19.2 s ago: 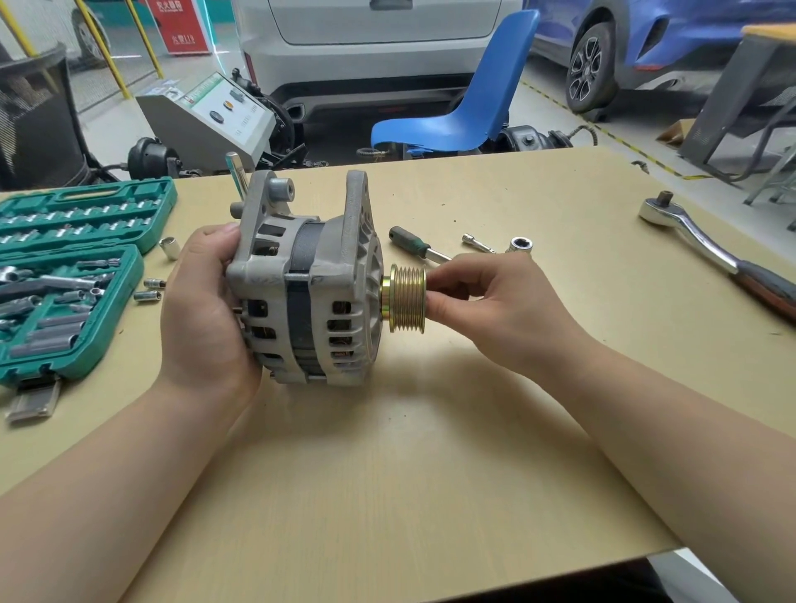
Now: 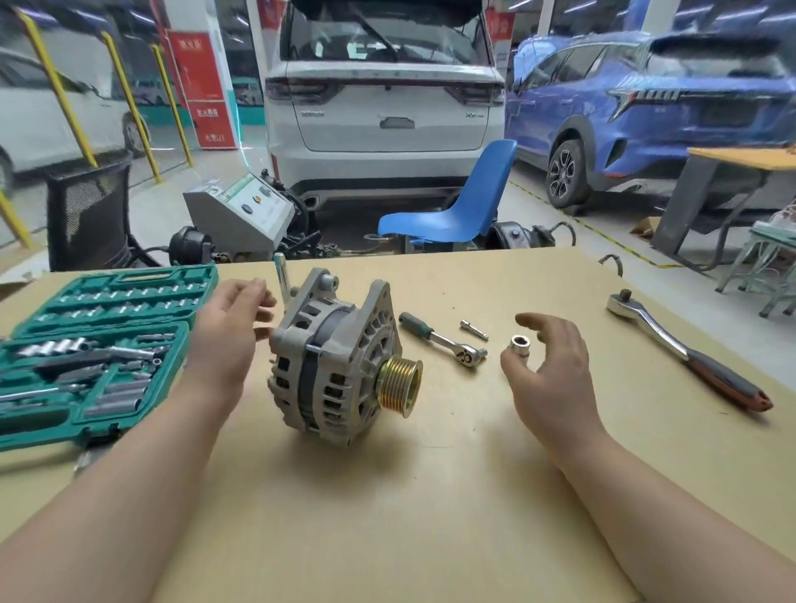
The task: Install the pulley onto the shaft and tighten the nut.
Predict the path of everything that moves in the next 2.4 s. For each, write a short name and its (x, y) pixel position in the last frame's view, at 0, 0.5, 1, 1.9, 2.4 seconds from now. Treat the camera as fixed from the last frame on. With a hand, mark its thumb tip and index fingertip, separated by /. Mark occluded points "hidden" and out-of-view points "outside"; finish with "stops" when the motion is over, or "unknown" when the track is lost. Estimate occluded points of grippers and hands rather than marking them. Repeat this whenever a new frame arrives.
grey alternator with gold pulley: (336, 363) (336, 363) (336, 363) (331, 376) (358, 347)

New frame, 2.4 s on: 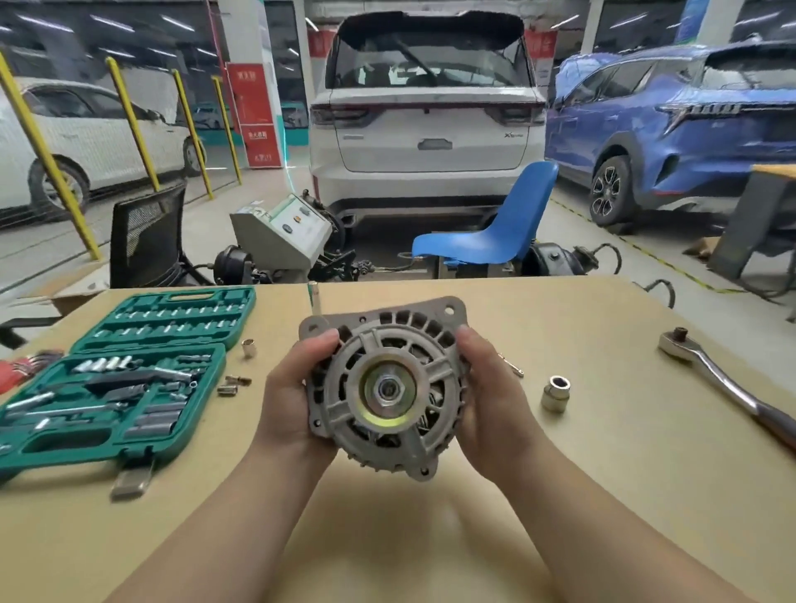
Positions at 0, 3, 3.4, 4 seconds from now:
grey alternator with gold pulley: (386, 388) (397, 403) (398, 406) (394, 410)
left hand: (342, 335)/(363, 340) (306, 362)/(347, 379) (285, 339)/(330, 336) (279, 353)/(355, 350)
right hand: (454, 328)/(418, 333) (492, 325)/(430, 333) (442, 369)/(412, 363) (460, 325)/(428, 333)

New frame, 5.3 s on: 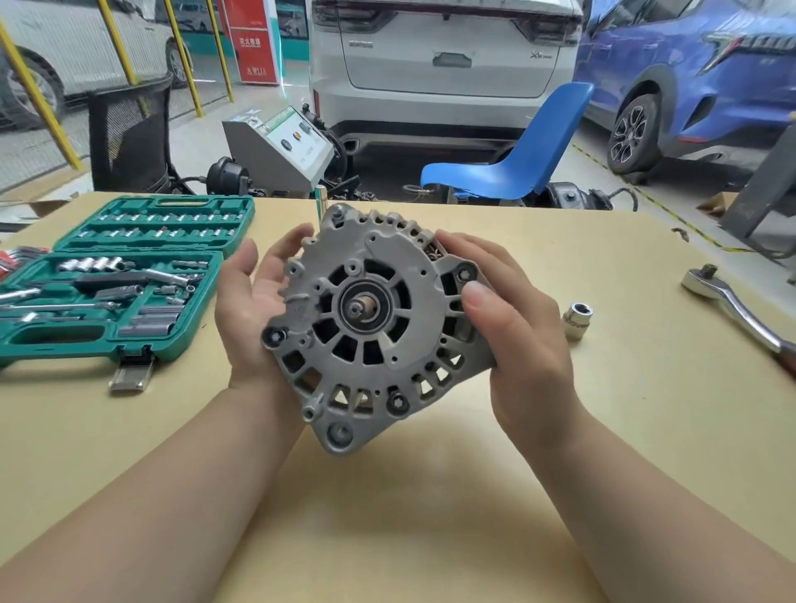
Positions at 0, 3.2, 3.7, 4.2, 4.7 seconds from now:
grey alternator with gold pulley: (373, 323) (383, 318) (383, 317) (369, 321) (393, 299)
left hand: (258, 245)/(313, 239) (313, 261)/(359, 266) (299, 255)/(356, 261) (275, 239)/(314, 254) (348, 244)/(349, 232)
right hand: (470, 288)/(431, 244) (477, 236)/(445, 220) (463, 244)/(437, 234) (433, 243)/(422, 239) (455, 212)/(460, 229)

